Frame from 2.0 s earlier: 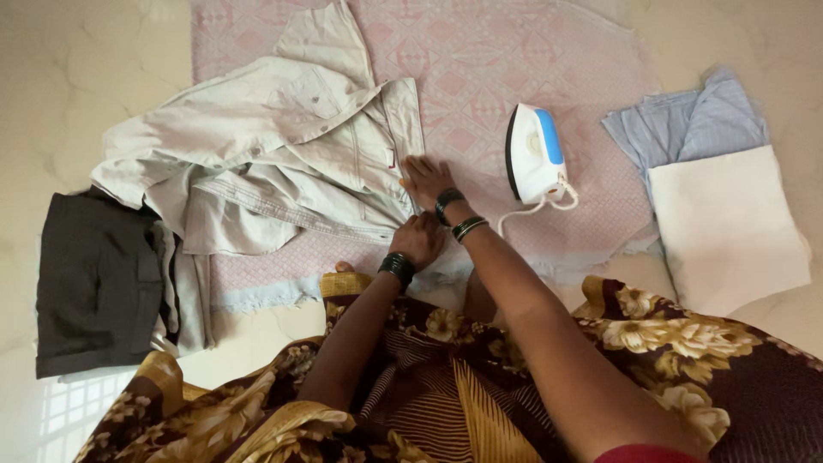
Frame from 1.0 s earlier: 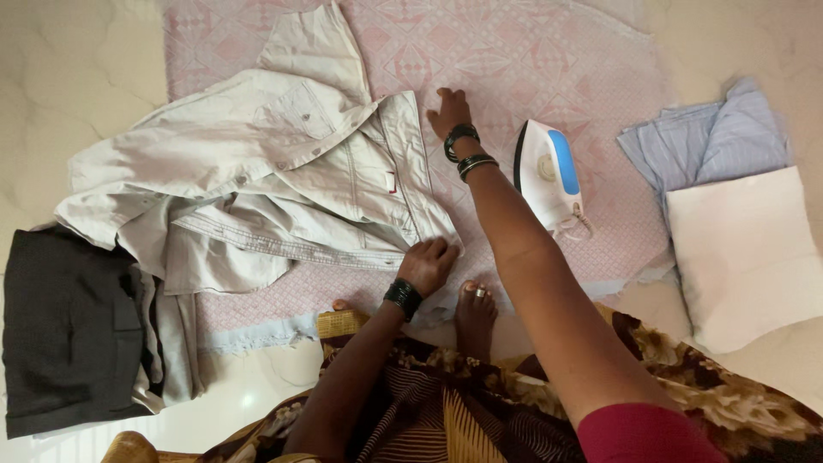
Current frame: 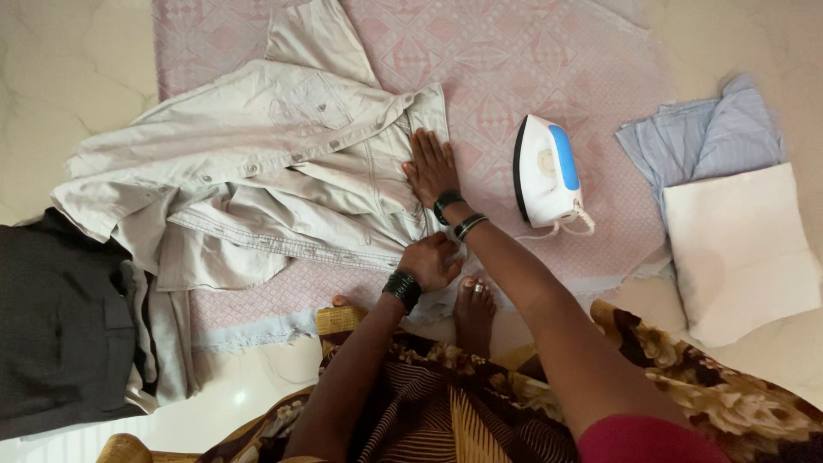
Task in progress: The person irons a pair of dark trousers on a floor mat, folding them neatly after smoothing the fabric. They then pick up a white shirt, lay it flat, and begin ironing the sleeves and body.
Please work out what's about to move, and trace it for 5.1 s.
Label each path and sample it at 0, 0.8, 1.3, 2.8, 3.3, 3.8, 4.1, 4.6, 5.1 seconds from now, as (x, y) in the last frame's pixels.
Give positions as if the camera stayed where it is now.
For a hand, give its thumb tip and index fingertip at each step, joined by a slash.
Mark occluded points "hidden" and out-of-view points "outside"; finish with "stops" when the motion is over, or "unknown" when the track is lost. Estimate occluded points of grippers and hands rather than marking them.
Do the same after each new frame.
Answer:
white and blue iron: (547, 170) (547, 170) (547, 170) (452, 237) (460, 232) (459, 217) (448, 218) (442, 219) (425, 184)
left hand: (458, 264)/(456, 250) (457, 274)/(450, 257) (369, 242)/(377, 218) (386, 231)/(388, 226) (401, 251)/(396, 225) (399, 251)/(398, 228) (398, 252)/(407, 228) (396, 247)/(405, 224) (401, 262)/(403, 231)
right hand: (405, 165)/(415, 134) (403, 159)/(416, 127) (431, 251)/(432, 215) (438, 233)/(449, 210) (450, 226)/(462, 198) (447, 197)/(468, 191) (436, 185)/(459, 187) (434, 201)/(447, 185) (420, 151)/(445, 134)

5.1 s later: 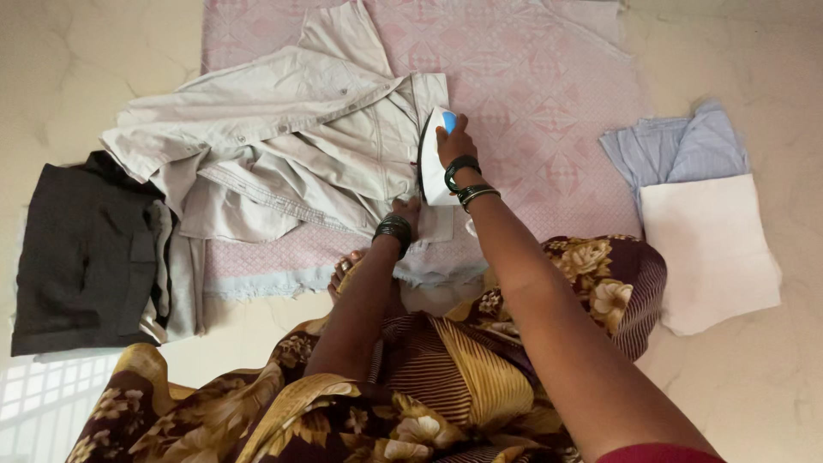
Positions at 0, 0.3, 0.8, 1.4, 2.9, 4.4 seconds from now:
white and blue iron: (441, 157) (441, 168) (441, 152) (440, 111) (442, 168) (435, 162)
left hand: (413, 231)/(417, 202) (413, 230)/(414, 200) (416, 229)/(416, 201) (421, 228)/(420, 204) (458, 289)/(434, 243) (443, 234)/(431, 228)
right hand: (438, 128)/(461, 115) (434, 149)/(442, 123) (435, 130)/(446, 106) (437, 87)/(447, 64) (442, 166)/(460, 122) (443, 162)/(442, 118)

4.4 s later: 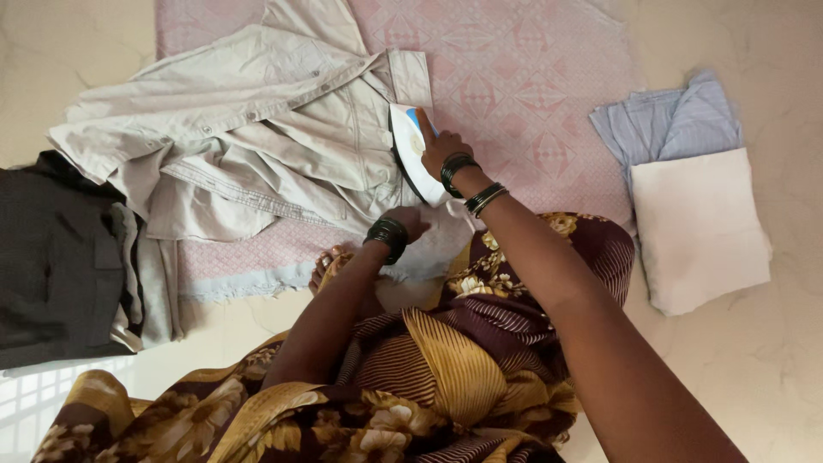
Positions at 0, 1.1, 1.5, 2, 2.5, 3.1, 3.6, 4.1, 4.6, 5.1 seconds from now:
off-white button-up shirt: (260, 125) (258, 126) (265, 124) (256, 124) (235, 151) (246, 144) (250, 141) (251, 145) (249, 150) (250, 155)
white and blue iron: (419, 153) (423, 142) (421, 106) (420, 126) (428, 170) (423, 176) stops
left hand: (429, 227)/(417, 220) (424, 215)/(412, 221) (423, 214)/(413, 223) (419, 219)/(410, 222) (279, 225)/(274, 221) (336, 204)/(332, 188) (349, 202)/(357, 186) (360, 216)/(370, 205) (367, 243)/(357, 239) (366, 239)/(366, 208)
right hand: (428, 153)/(425, 106) (431, 139)/(433, 95) (427, 99)/(431, 55) (426, 120)/(429, 74) (434, 173)/(440, 122) (431, 180)/(435, 130) stops

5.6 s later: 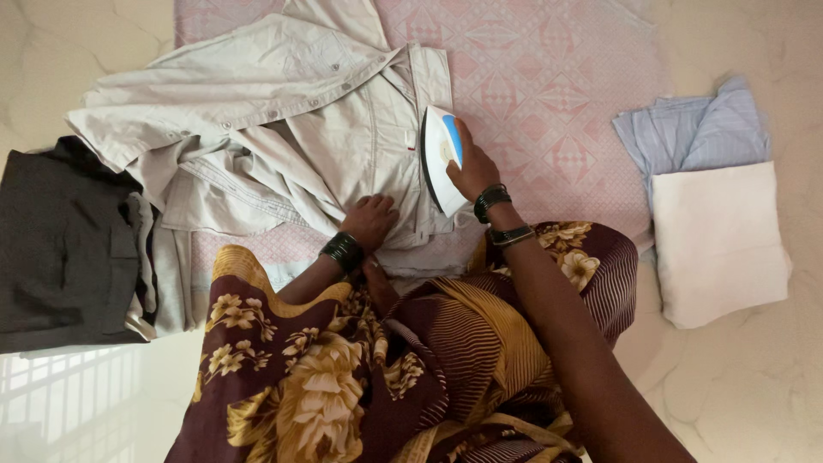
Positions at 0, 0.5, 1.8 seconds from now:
white and blue iron: (444, 159) (454, 166) (395, 157)
left hand: (389, 221)/(394, 213) (393, 226)/(410, 205) (351, 222)/(351, 216)
right hand: (452, 165)/(463, 115) (466, 170)/(474, 131) (392, 150)/(411, 111)

